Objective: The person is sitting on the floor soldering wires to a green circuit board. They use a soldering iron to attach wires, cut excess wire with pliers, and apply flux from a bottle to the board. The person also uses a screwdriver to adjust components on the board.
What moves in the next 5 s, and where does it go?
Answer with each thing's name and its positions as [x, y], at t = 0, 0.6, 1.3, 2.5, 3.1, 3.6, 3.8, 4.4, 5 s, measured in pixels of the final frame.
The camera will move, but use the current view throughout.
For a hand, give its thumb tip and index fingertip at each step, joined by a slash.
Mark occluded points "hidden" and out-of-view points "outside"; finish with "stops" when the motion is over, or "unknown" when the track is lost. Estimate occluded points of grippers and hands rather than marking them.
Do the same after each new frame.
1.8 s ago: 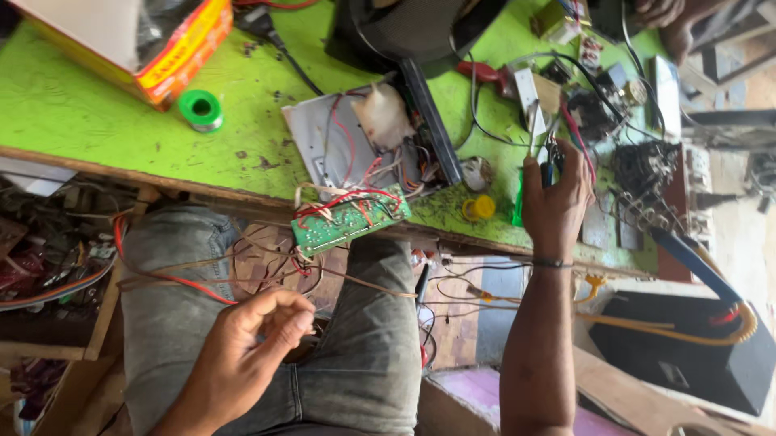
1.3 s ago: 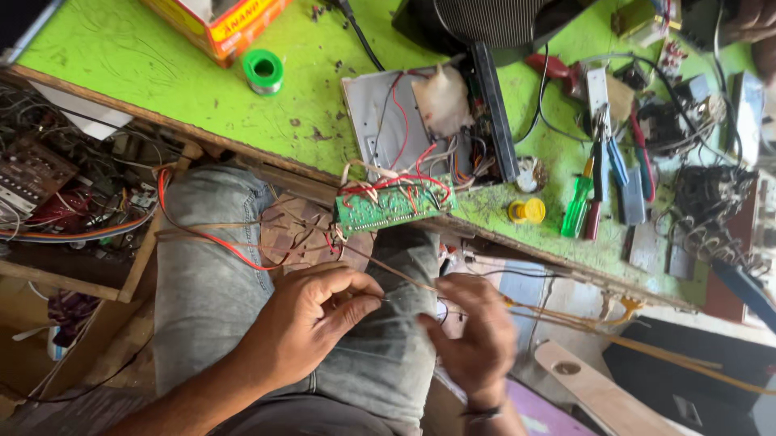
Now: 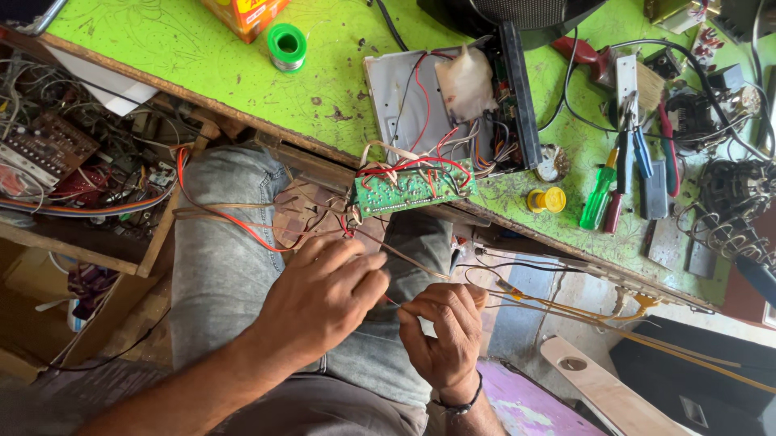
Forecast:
small round flux tin: [550, 162] [550, 162] [634, 164] [407, 273] [543, 202] [549, 149] stops
green solder spool: [287, 47] [287, 47] [287, 47] [287, 47] [287, 47] [287, 47] [273, 46] [558, 199] [544, 194]
green circuit board: [413, 187] [413, 187] [413, 187] [413, 187] [413, 187] [413, 187] [413, 187] [422, 168] [415, 180]
short red wire piece: [392, 303] [382, 277] [364, 238] [383, 256] [352, 239] [304, 262] [287, 270] [419, 204] [426, 188]
left hand: [374, 297]/[386, 269] [354, 289]/[366, 270] [349, 253]/[352, 234] [383, 269]/[373, 260] [343, 248]/[342, 236] [307, 259]/[309, 245] [275, 273]/[278, 252] [404, 200]/[407, 191] [412, 184]/[416, 181]
right hand: [401, 310]/[410, 306] [488, 273]/[495, 269] [602, 187]/[691, 145] [393, 299]/[438, 251] [515, 213]/[593, 186] [334, 102]/[335, 26] [278, 74]/[265, 13] [548, 210]/[574, 188] [553, 245]/[556, 232]

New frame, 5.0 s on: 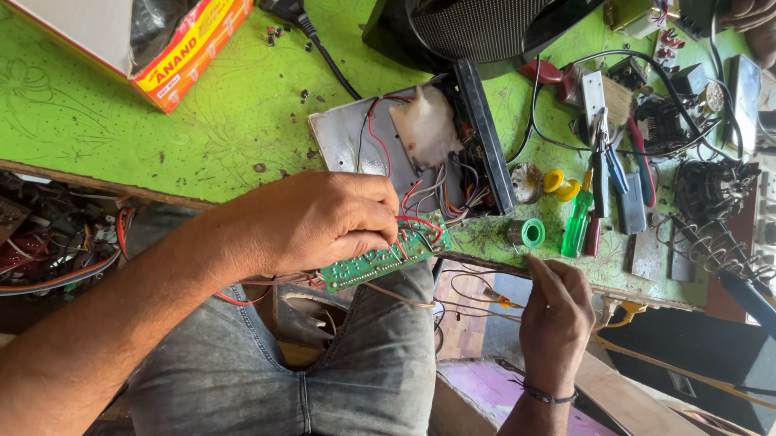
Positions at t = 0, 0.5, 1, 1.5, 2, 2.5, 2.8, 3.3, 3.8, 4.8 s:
blue soldering iron: [736, 288] [736, 288] [758, 304] outside [684, 394] [676, 385] [674, 383] [625, 401] [558, 357] [550, 349]
green circuit board: [384, 252] [387, 253] [402, 259] [405, 263] [406, 266] [408, 267] [408, 267] [376, 266] [366, 263] [364, 259]
short red wire piece: [399, 249] [401, 251] [382, 252] [381, 246] [381, 248] [382, 248] [385, 248] [404, 250] [409, 254] [412, 253]
left hand: [383, 248]/[387, 242] [382, 252]/[391, 246] [357, 254]/[369, 243] [356, 249]/[364, 238] [354, 251]/[362, 240] [356, 252]/[366, 239] [358, 252]/[368, 241] [383, 252]/[387, 244] [394, 257]/[397, 248] [396, 258]/[399, 248]
right hand: [540, 275]/[541, 262] [756, 369]/[747, 349] [762, 341]/[767, 338] outside [739, 422]/[698, 398] [730, 413]/[692, 391] [739, 415]/[697, 396] [647, 374]/[672, 401] [641, 400]/[624, 369] [635, 391]/[618, 357]

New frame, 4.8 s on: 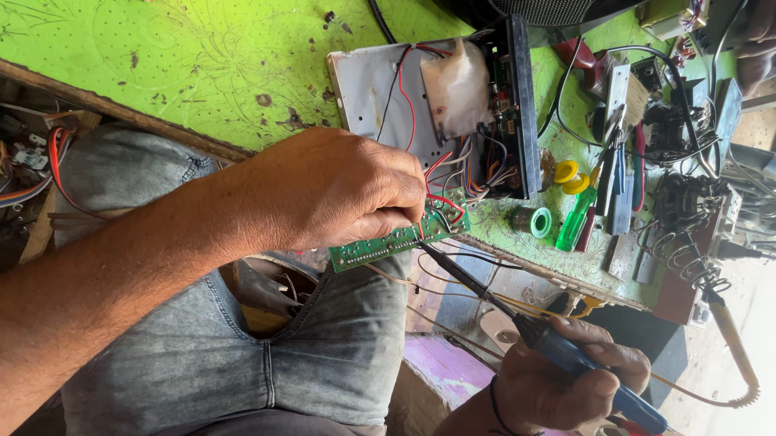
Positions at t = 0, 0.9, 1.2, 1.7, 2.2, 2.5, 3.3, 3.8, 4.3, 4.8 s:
blue soldering iron: [546, 342] [554, 346] [552, 345] [548, 342] [545, 359] [540, 357] [532, 370] [507, 381] [487, 383] [511, 409]
green circuit board: [399, 234] [398, 234] [399, 235] [399, 234] [431, 230] stops
left hand: [404, 234]/[406, 222] [404, 234]/[407, 219] [405, 232]/[405, 218] [407, 234]/[404, 219] [403, 226]/[388, 229] [407, 226]/[394, 226] stops
right hand: [614, 386]/[597, 352] [627, 394]/[601, 356] [627, 392]/[603, 358] [623, 392]/[601, 356] [625, 420]/[605, 377] [611, 413]/[603, 380] [574, 401]/[596, 379] [546, 427]/[544, 387] [512, 426]/[506, 379] [513, 433]/[512, 386]

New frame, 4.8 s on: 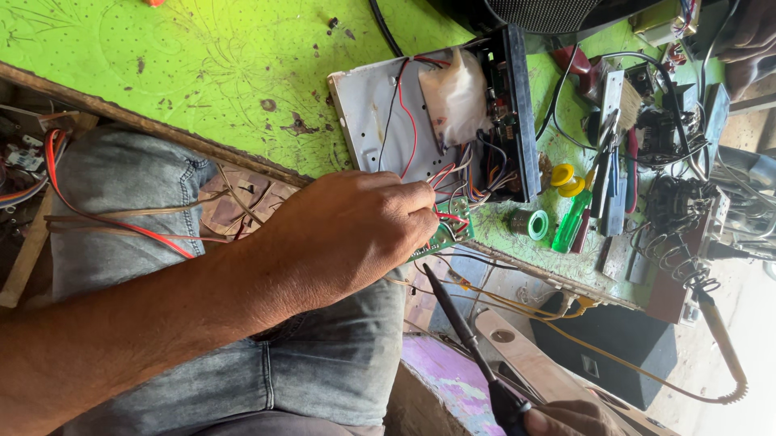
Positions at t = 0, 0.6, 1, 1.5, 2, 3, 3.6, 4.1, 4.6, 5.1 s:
blue soldering iron: [509, 408] [496, 378] [498, 375] [495, 380] [507, 399] [535, 364] [540, 369] [545, 367] [620, 391] outside
green circuit board: [432, 235] [433, 235] [432, 234] [433, 234] [432, 235] [431, 234] [431, 236] [431, 236] [430, 233] [379, 234]
left hand: [407, 240]/[400, 232] [410, 240]/[402, 234] [410, 241]/[404, 233] [409, 241]/[404, 234] [408, 242]/[400, 236] [408, 239]/[405, 233] [413, 238]/[405, 232] [409, 239]/[403, 234] [407, 244]/[400, 233] [386, 255]/[400, 190]
right hand: [511, 432]/[511, 386] [525, 423]/[518, 379] [532, 422]/[522, 378] [527, 424]/[518, 383] [523, 424]/[524, 387] [594, 410]/[574, 373] [599, 405]/[581, 370] [617, 423]/[583, 384] outside/[647, 398] outside

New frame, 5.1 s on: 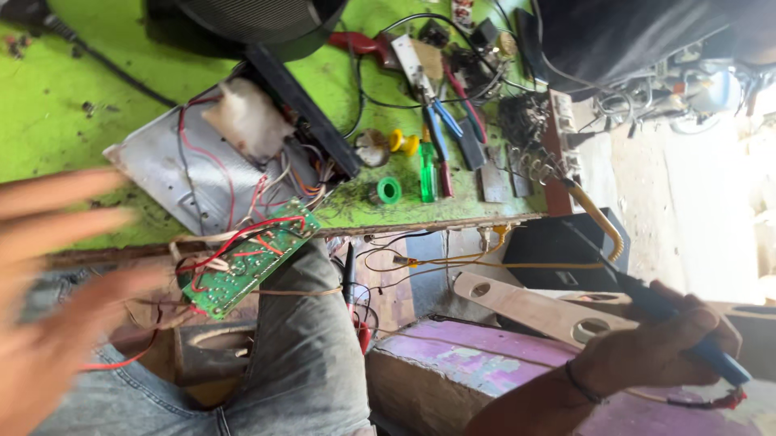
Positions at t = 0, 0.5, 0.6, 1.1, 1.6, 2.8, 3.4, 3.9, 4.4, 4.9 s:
blue-handled wire cutters: [438, 117] [438, 117] [438, 117] [436, 111] [451, 193] [316, 265] [322, 262] [462, 144] [431, 108] [430, 112]
blue soldering iron: [655, 303] [589, 222] [578, 211] [553, 193] stops
green circuit board: [250, 259] [250, 259] [250, 259] [258, 252] [292, 233] [280, 236] [280, 233] [238, 261] [266, 255] [263, 250]
left hand: [205, 274]/[166, 218] [13, 350]/outside [17, 362]/outside [233, 295]/[213, 257] [261, 266]/[251, 246] [259, 270]/[252, 248] [265, 266]/[260, 254] [82, 169]/[52, 149] [263, 313]/[213, 285] [236, 291]/[211, 259]
right hand: [700, 316]/[687, 309] [619, 219]/[607, 216] [604, 218]/[594, 215] [420, 119]/[445, 95] [442, 198]/[445, 159] [315, 294]/[302, 247] [313, 289]/[307, 248] [441, 153]/[466, 117] [423, 136]/[439, 121] [392, 188]/[385, 179]

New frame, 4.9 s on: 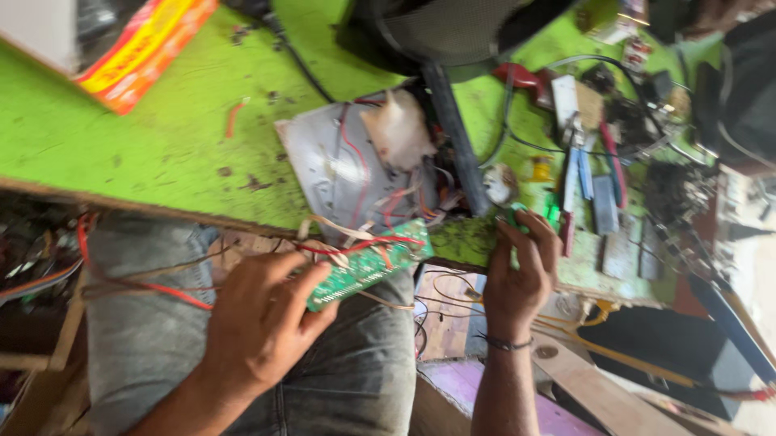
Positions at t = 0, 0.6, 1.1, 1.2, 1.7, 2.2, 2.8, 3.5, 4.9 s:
green circuit board: [366, 263] [357, 224] [358, 224] [358, 224] [356, 228] stops
red-handled screwdriver: [567, 234] [565, 227] [490, 363] [451, 372] [430, 332] [414, 322] [416, 317] [420, 317] [406, 320]
open metal chassis with black front panel: [382, 155] [387, 136] stops
left hand: [329, 292]/[321, 259] [329, 278]/[308, 201] [351, 389]/[356, 330] [352, 383]/[381, 344] [316, 296]/[290, 209] [330, 268]/[321, 198] [332, 269]/[326, 201] stops
right hand: [505, 233]/[502, 223] [570, 228]/[579, 230] [490, 358]/[503, 369] [481, 383]/[474, 359] [396, 281]/[402, 270] [387, 272]/[400, 274] [385, 268]/[397, 271] [387, 269]/[399, 271] [381, 266]/[393, 273]

